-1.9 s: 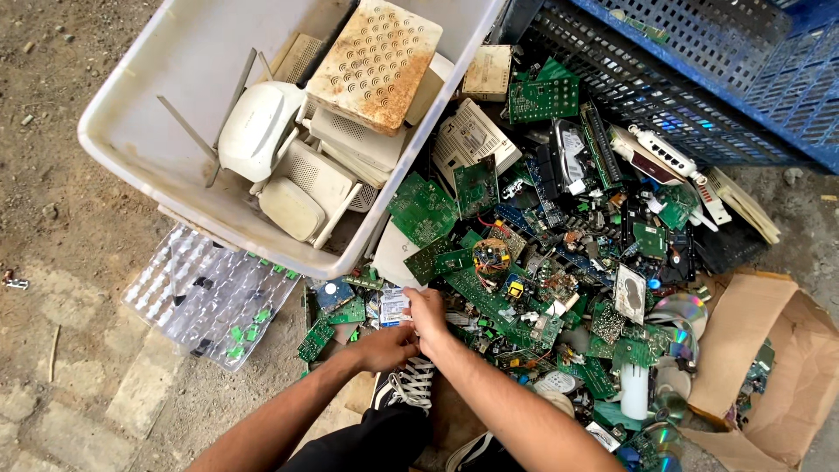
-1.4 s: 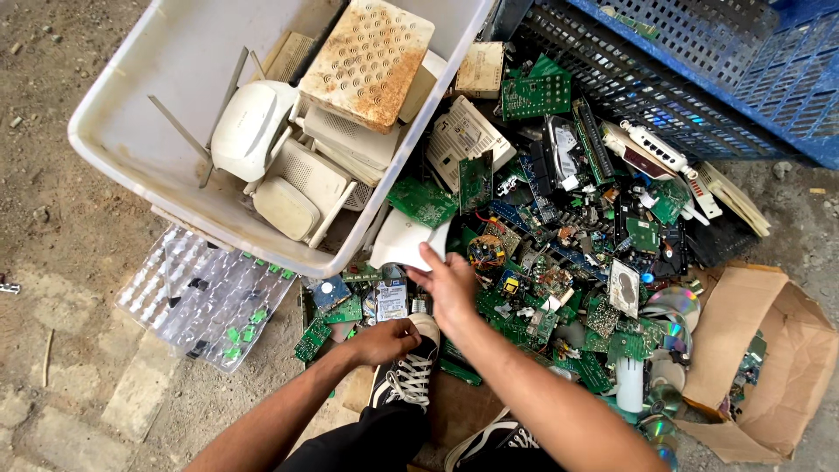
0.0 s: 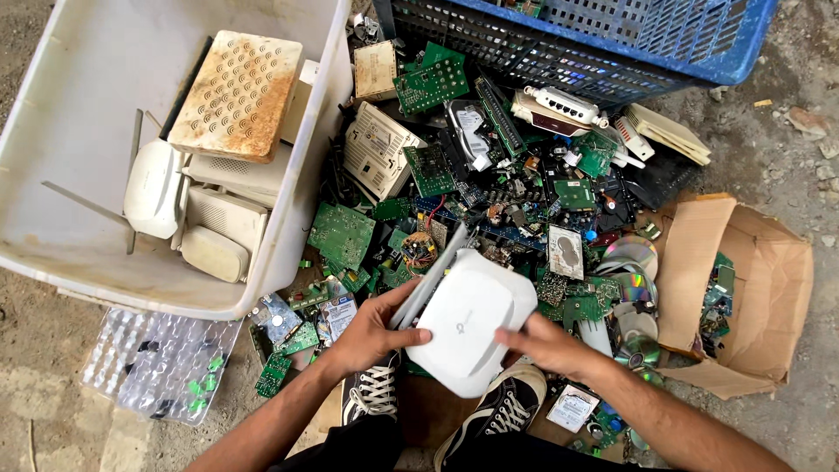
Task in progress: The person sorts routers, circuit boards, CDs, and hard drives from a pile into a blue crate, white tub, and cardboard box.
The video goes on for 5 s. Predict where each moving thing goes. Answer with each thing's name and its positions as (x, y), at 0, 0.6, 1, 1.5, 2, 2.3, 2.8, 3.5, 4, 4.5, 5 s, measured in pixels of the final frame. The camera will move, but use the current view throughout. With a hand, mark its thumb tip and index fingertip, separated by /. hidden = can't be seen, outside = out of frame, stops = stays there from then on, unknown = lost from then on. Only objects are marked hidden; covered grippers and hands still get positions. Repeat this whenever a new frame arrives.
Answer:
white TP-Link router with grey antennas: (469, 321) (470, 320) (469, 306) (467, 329) (383, 245) (229, 207) (177, 224) (214, 233) stops
green circuit board with red wire: (429, 169) (429, 169) (429, 169) (429, 169) (429, 169) (429, 169) (429, 169) (429, 169) (429, 169) (448, 159) (471, 272)
left hand: (430, 337)/(428, 276) (387, 278)/(419, 271) (429, 308)/(440, 291) (349, 259)/(391, 265) (288, 289)/(303, 262) (181, 268)/(152, 234) (123, 259)/(81, 249) (265, 273)/(263, 258) (386, 326)/(390, 323) (387, 327)/(393, 325) (394, 323)/(399, 303)
right hand: (488, 335)/(492, 330) (515, 327)/(504, 300) (511, 329)/(506, 294) (513, 328)/(498, 289) (511, 254)/(476, 248) (503, 254)/(476, 248) (485, 257)/(464, 250) (482, 264)/(470, 259) (419, 215)/(446, 208) (453, 171)/(467, 197) (515, 286)/(508, 309)

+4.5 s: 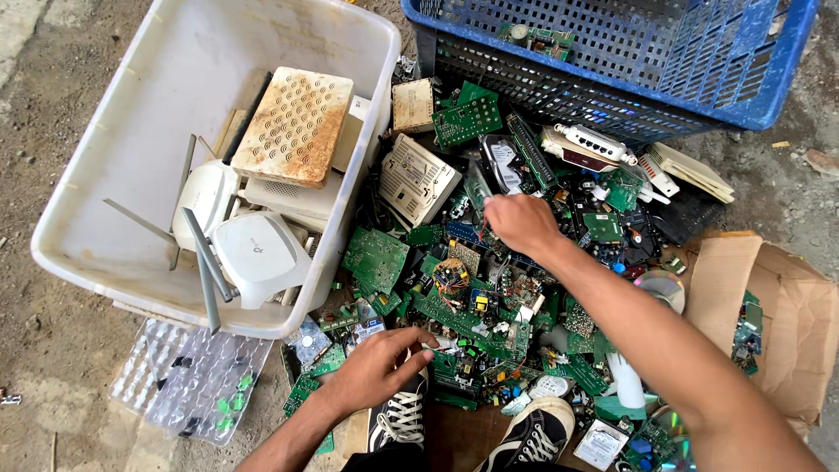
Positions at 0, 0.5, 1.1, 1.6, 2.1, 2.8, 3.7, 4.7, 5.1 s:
green circuit board with red wire: (480, 191) (505, 302) (496, 328) (479, 335) (495, 362) (496, 344) (665, 319) (772, 328) (759, 316)
left hand: (431, 354)/(434, 352) (441, 350)/(441, 330) (484, 363)/(471, 397) (463, 355)/(459, 395) (469, 374)/(454, 413) (479, 376)/(458, 376) (480, 352)/(482, 326) (420, 347)/(422, 332) unknown
right hand: (488, 203)/(501, 229) (553, 318)/(545, 341) (527, 365)/(512, 382) (537, 346)/(514, 348) (531, 370)/(535, 397) (530, 364)/(527, 384) (682, 347)/(648, 355) (781, 340)/(751, 326) (714, 338)/(698, 344)

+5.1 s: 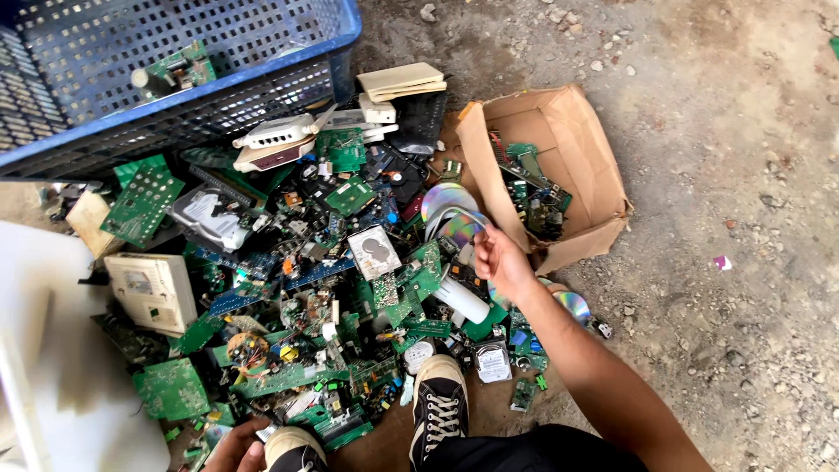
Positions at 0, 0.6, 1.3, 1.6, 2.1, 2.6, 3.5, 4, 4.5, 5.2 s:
silver hard drive with dark patch: (374, 252) (374, 252) (362, 251) (360, 297) (327, 423) (295, 418) (290, 416) (139, 149) (60, 83) hidden
right hand: (487, 226)/(479, 241) (387, 291)/(392, 280) (372, 244)/(384, 245) (376, 280)/(372, 279) (345, 390)/(347, 394) (336, 391)/(341, 437) (332, 416)/(347, 434) (187, 164)/(197, 194) (72, 81)/(98, 73) (315, 340)/(307, 343)

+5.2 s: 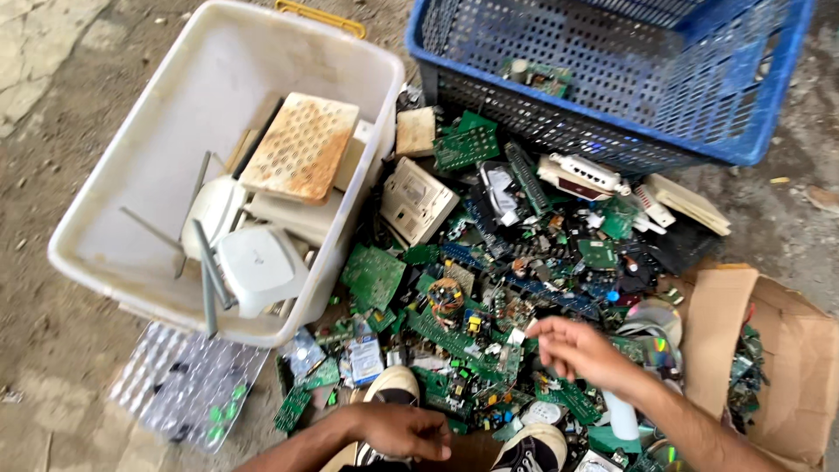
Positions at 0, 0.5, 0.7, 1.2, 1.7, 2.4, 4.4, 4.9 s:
small circuit card with label: hidden hidden hidden hidden hidden (417, 374) (760, 403) (757, 392)
left hand: (448, 454)/(444, 450) outside outside (362, 380)/(350, 390) (336, 356)/(322, 366) (407, 371)/(414, 384) unknown
right hand: (545, 341)/(528, 336) (511, 397)/(496, 395) (499, 400)/(485, 398) (494, 422)/(483, 420) (493, 420)/(481, 418) (488, 393)/(476, 359) (767, 427)/(759, 429) (739, 408)/(741, 406)

